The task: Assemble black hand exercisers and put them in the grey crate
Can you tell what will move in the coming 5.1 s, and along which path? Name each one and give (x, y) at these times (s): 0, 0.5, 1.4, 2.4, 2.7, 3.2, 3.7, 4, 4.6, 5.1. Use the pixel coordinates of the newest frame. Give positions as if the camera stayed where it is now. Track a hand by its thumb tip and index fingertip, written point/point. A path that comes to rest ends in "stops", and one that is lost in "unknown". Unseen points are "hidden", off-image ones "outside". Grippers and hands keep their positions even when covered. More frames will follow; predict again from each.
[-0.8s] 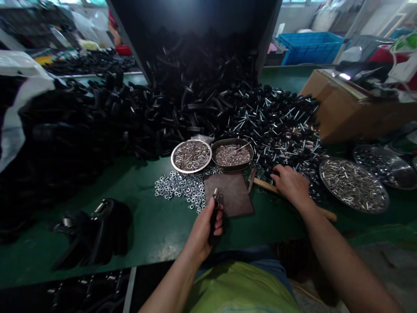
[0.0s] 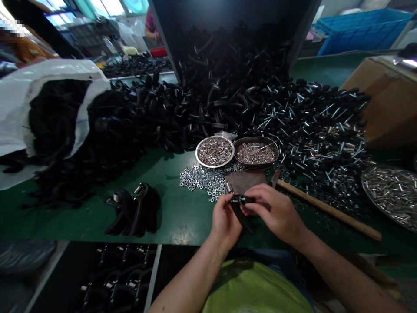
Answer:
black exerciser handle with metal spring: (238, 209) (232, 206) (229, 192) (244, 201) (244, 201) (244, 201) (242, 204) (245, 201) (231, 197) (233, 201)
black adjustment knob with bolt: (247, 200) (245, 202) (244, 195) (247, 207) (247, 206) (247, 208) (247, 208) (247, 208) (227, 185) (224, 186)
left hand: (232, 195)/(235, 197) (232, 196)/(235, 199) (236, 195)/(224, 188) (253, 214)/(242, 195) (251, 214)/(242, 194) (250, 214)/(242, 196) (249, 213)/(241, 199) (251, 214)/(247, 190) (227, 181)/(232, 187) (221, 182)/(232, 190)
right hand: (250, 203)/(245, 200) (246, 193)/(238, 192) (243, 186)/(238, 189) (208, 148)/(207, 148) (206, 147)/(205, 148) (247, 185)/(242, 186) (244, 198)/(243, 200) (259, 168)/(253, 167) (262, 150)/(260, 148) (259, 156)/(255, 155)

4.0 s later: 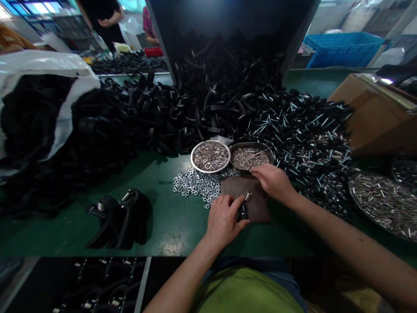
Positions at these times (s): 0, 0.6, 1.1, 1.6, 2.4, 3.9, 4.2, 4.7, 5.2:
black exerciser handle with metal spring: (242, 209) (227, 205) (230, 210) (230, 209) (234, 215) (235, 205) (235, 204) stops
black adjustment knob with bolt: (243, 216) (223, 192) (220, 193) (222, 194) (227, 200) (239, 210) stops
wooden-handled hammer: (308, 207) (308, 207) (308, 207) (308, 207) (308, 207) (292, 218) (285, 215) (293, 208) (319, 215)
left hand: (248, 222)/(244, 197) (224, 188)/(229, 194) (217, 189)/(229, 197) (218, 190)/(230, 197) (225, 194)/(236, 201) (242, 216)/(234, 199) stops
right hand: (255, 174)/(249, 173) (257, 157)/(255, 154) (255, 163)/(251, 162) (251, 176)/(251, 175) (238, 203)/(240, 197) (266, 208)/(257, 195) (269, 206)/(261, 195) (281, 203)/(272, 185) (288, 202)/(282, 182)

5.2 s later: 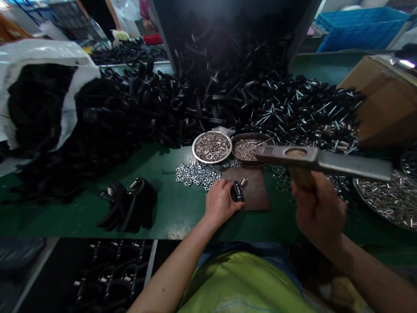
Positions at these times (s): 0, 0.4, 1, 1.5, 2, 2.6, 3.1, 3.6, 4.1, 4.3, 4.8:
black exerciser handle with metal spring: (237, 191) (237, 192) (232, 193) (231, 190) (253, 198) (252, 196) (253, 197) (248, 208) (246, 208) (239, 218) (241, 213)
black hooked exerciser handle: hidden hidden hidden hidden hidden (78, 141) (108, 142) (217, 191) (227, 190) (222, 195) (225, 200)
black adjustment knob with bolt: (240, 198) (240, 199) (244, 194) (241, 188) hidden hidden hidden (254, 194) (262, 200) (249, 203) hidden
wooden-handled hammer: (316, 200) (307, 200) (317, 197) stops
left hand: (243, 205)/(235, 188) (242, 204)/(233, 189) (239, 199)/(233, 188) (235, 195)/(231, 184) (125, 144)/(120, 141) (94, 148)/(84, 149) (90, 153)/(99, 144) (235, 199)/(225, 186) (252, 213)/(235, 187) (243, 202)/(236, 192) (244, 214)/(226, 181)
right hand: (287, 190)/(282, 171) (283, 191)/(279, 177) (246, 187)/(244, 189) (238, 181)/(234, 176) (245, 186)/(244, 185) (246, 187)/(246, 183) (247, 186)/(246, 184) (249, 186)/(243, 189) (246, 190)/(241, 195) (245, 209)/(236, 198) (237, 195)/(239, 201)

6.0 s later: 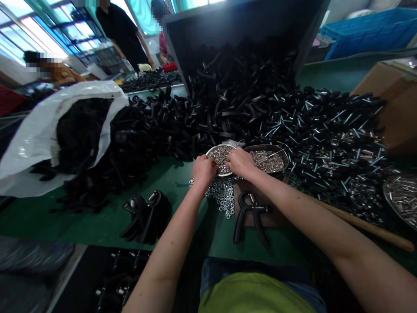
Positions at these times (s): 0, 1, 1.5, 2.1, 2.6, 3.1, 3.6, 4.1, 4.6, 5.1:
black exerciser handle with metal spring: (257, 218) (257, 218) (257, 218) (258, 220) (258, 221) (257, 221) (243, 216) (246, 204) stops
black hooked exerciser handle: (240, 217) (240, 217) (240, 217) (243, 216) (241, 207) (240, 207) (248, 200) (262, 211) stops
black adjustment knob with bolt: (267, 209) (267, 209) (267, 209) (269, 210) (268, 210) (267, 212) (240, 218) (239, 196) stops
wooden-handled hammer: (345, 217) (345, 217) (345, 217) (345, 218) (309, 223) (332, 239) (362, 237) (336, 212) stops
left hand: (216, 165)/(215, 164) (217, 163)/(212, 165) (233, 184)/(233, 186) (250, 205)/(250, 207) (249, 214)/(245, 204) (243, 215)/(243, 204) (252, 213)/(250, 205) (264, 226)/(260, 209) (258, 167)/(257, 166) (260, 162)/(261, 162)
right hand: (227, 163)/(229, 164) (250, 187)/(251, 190) (261, 191)/(256, 185) (304, 198)/(304, 195) (285, 213)/(273, 200) (306, 224)/(294, 208) (311, 215)/(306, 203) (275, 161)/(275, 161) (273, 159)/(274, 160) (279, 164)/(277, 161)

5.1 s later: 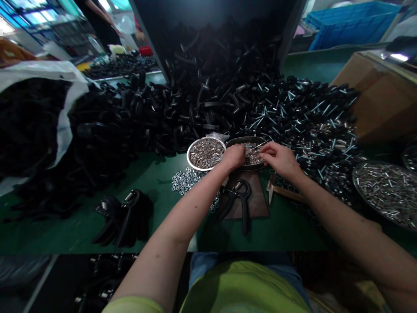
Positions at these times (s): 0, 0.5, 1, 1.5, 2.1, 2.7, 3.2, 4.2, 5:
black exerciser handle with metal spring: (231, 199) (231, 199) (231, 199) (230, 202) (230, 206) (230, 207) (229, 210) (229, 207) (230, 206)
wooden-handled hammer: (302, 198) (302, 198) (302, 198) (302, 198) (323, 209) (289, 193) (295, 202) (300, 207) (301, 208)
left hand: (244, 155)/(245, 155) (225, 171)/(220, 173) (225, 190)/(222, 191) (242, 195)/(238, 195) (242, 195)/(238, 195) (242, 195)/(238, 195) (241, 196)/(238, 195) (236, 188)/(232, 189) (235, 189)/(232, 192)
right hand: (261, 156)/(259, 153) (242, 181)/(242, 182) (241, 182)/(242, 182) (268, 187)/(264, 180) (293, 194)/(293, 190) (283, 187)/(275, 172) (283, 190)/(274, 182) (286, 199)/(276, 190) (287, 202)/(276, 192)

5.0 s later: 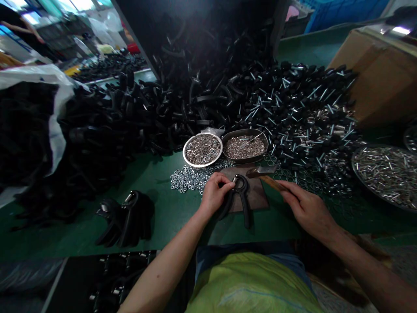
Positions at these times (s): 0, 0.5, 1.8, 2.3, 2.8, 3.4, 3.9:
wooden-handled hammer: (296, 197) (301, 191) (292, 191) (292, 191) (297, 192) (304, 191) (306, 195)
metal tweezers: (255, 137) (255, 137) (251, 180) (245, 141) (240, 141) stops
left hand: (233, 183)/(230, 186) (230, 192)/(229, 194) (229, 192)/(228, 194) (236, 190)/(234, 190) (239, 190)/(236, 189) stops
right hand: (284, 192)/(274, 183) (274, 180)/(271, 176) (240, 178)/(236, 184) (246, 148)/(243, 147) (274, 178)/(269, 172) (279, 190)/(277, 182) (280, 188)/(277, 181)

